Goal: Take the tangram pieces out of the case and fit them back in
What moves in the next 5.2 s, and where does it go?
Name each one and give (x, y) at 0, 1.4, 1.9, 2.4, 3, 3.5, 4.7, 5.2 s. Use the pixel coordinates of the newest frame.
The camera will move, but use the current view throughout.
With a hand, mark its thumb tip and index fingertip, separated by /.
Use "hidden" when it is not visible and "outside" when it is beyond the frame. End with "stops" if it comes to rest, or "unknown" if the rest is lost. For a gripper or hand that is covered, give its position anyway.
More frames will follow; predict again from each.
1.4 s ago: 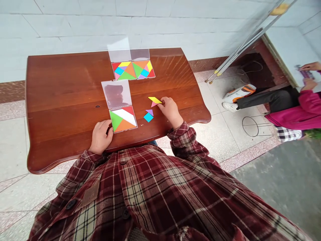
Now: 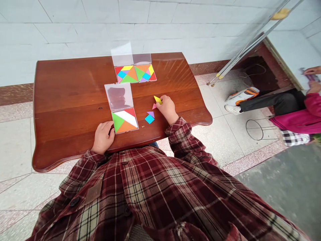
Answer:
yellow parallelogram tangram piece: (158, 100) (141, 105) (120, 113) stops
right hand: (158, 103)/(159, 101) (143, 109)/(143, 108) (123, 115)/(122, 111) (122, 115)/(121, 112) (122, 110)/(121, 113) (126, 115)/(123, 113) (159, 107)/(155, 103) (154, 111)/(152, 107)

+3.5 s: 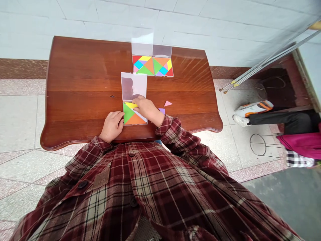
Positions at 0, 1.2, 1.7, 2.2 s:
right hand: (136, 107)/(133, 104) (171, 105)/(167, 100) (166, 107)/(164, 103) (158, 118)/(160, 110)

